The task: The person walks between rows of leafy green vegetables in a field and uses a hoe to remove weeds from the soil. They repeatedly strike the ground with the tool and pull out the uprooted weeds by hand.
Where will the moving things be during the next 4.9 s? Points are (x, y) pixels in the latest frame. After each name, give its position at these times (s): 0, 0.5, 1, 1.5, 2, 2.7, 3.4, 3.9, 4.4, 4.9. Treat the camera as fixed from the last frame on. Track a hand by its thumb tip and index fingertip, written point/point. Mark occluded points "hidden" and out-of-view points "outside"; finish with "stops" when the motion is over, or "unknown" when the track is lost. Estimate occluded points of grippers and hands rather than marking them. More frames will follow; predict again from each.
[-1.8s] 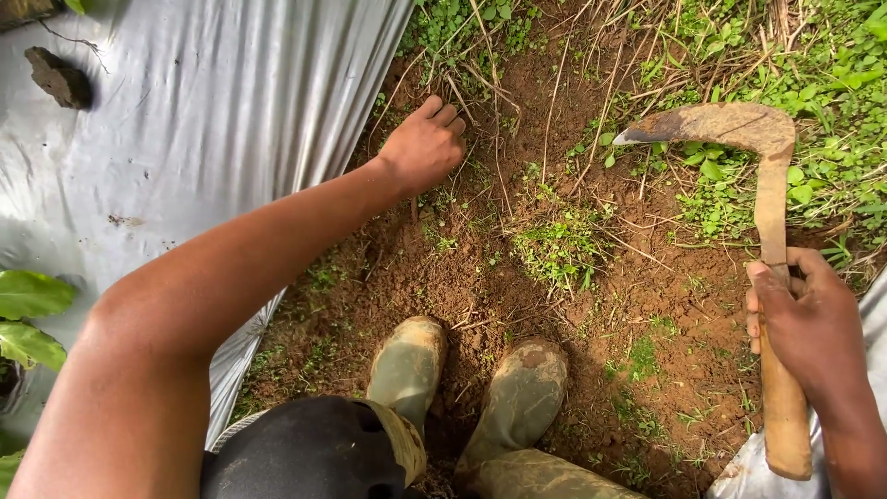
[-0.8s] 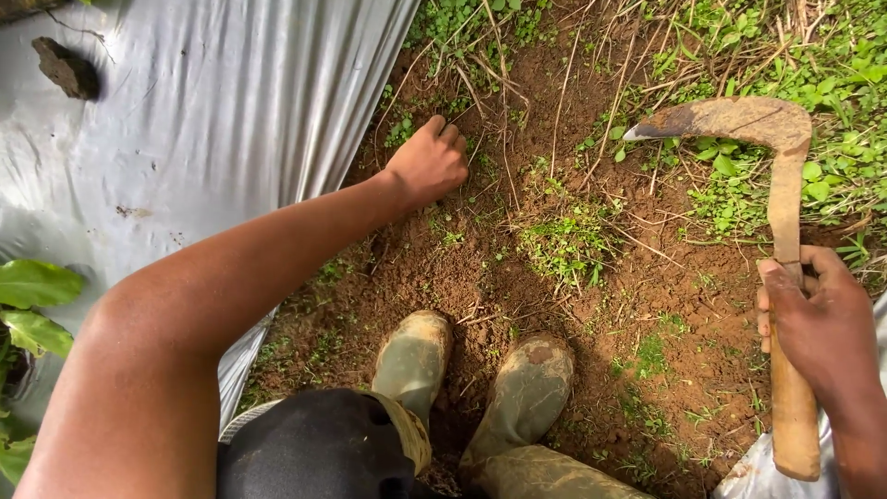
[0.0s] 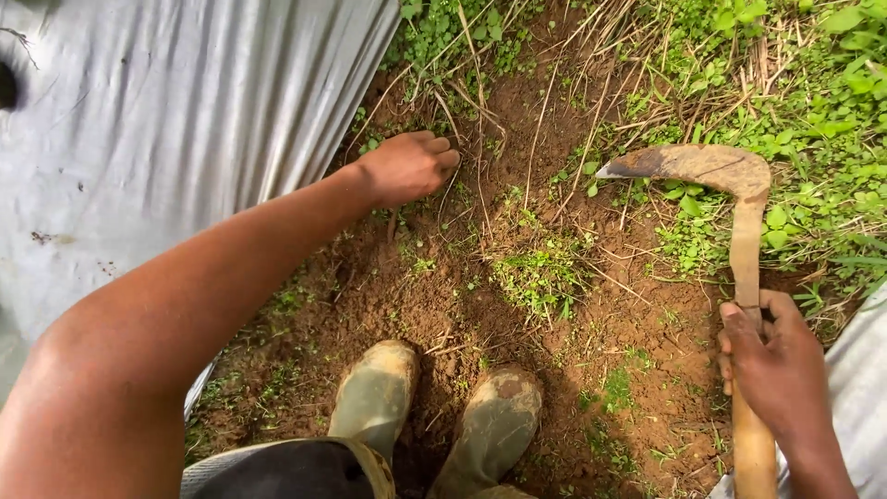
sickle with wooden handle: (746, 266) (742, 270) (737, 271) (735, 269) (733, 270) stops
tuft of small green weeds: (370, 143) (370, 143) (370, 143) (370, 143) (370, 143) (388, 193) (416, 168) (415, 188) (413, 197) (410, 207)
left hand: (425, 187)/(418, 182) (465, 178)/(460, 196) (514, 273)/(526, 272) (405, 194)/(407, 174) (355, 177)/(366, 172) (360, 193)/(369, 189) (407, 162)/(409, 169) (379, 203)/(382, 191) (397, 191)/(400, 192) (384, 224)/(398, 192)

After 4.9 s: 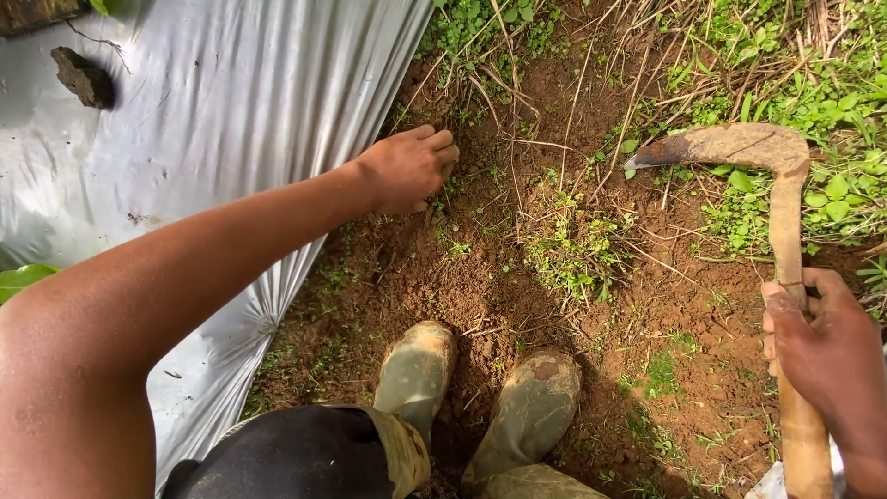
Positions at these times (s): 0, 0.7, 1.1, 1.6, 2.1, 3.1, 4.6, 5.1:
tuft of small green weeds: (448, 183) (447, 184) (542, 174) (588, 250) (588, 254) hidden hidden hidden
bunch of weeds with dry stalks: (499, 87) (499, 87) (499, 87) (499, 87) (499, 87) (499, 87) (578, 107) (635, 219)
left hand: (424, 201)/(437, 171) (421, 183)/(433, 191) (534, 184)/(523, 191) (572, 244)/(575, 243) (530, 272)/(571, 256) (456, 108)/(460, 95) (569, 119)/(546, 126) (618, 234)/(592, 251)

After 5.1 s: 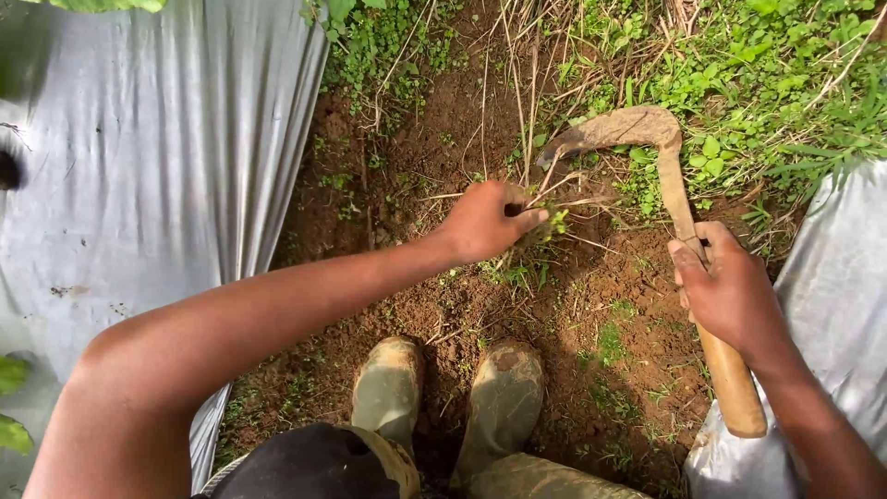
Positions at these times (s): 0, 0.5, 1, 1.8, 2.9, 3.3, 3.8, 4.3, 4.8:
left hand: (540, 221)/(520, 241) (539, 229)/(539, 148) (534, 231)/(548, 180) (534, 196)/(528, 167) (550, 163)/(548, 122) (528, 164)/(530, 125) (535, 253)/(548, 234) (540, 213)/(532, 175) (537, 231)/(553, 208)

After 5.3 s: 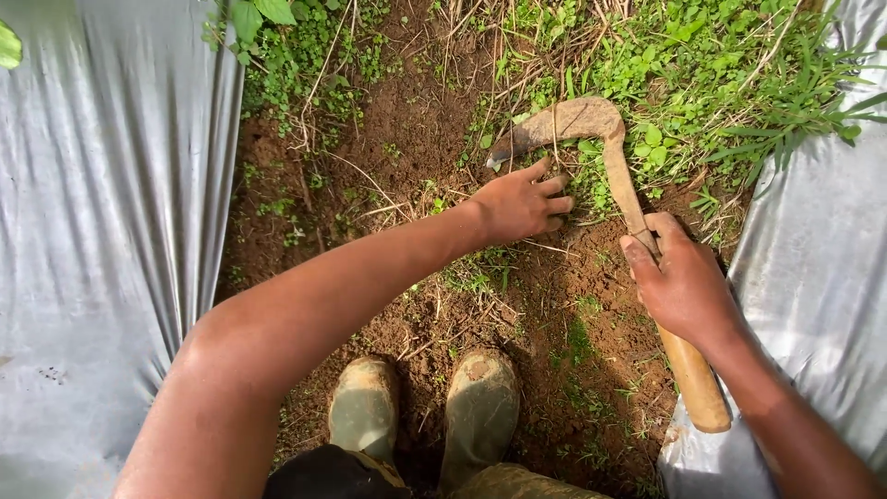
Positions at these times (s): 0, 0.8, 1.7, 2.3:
left hand: (509, 227)/(564, 225) (491, 221)/(475, 188) (502, 240)/(498, 210) (511, 252)/(496, 194)

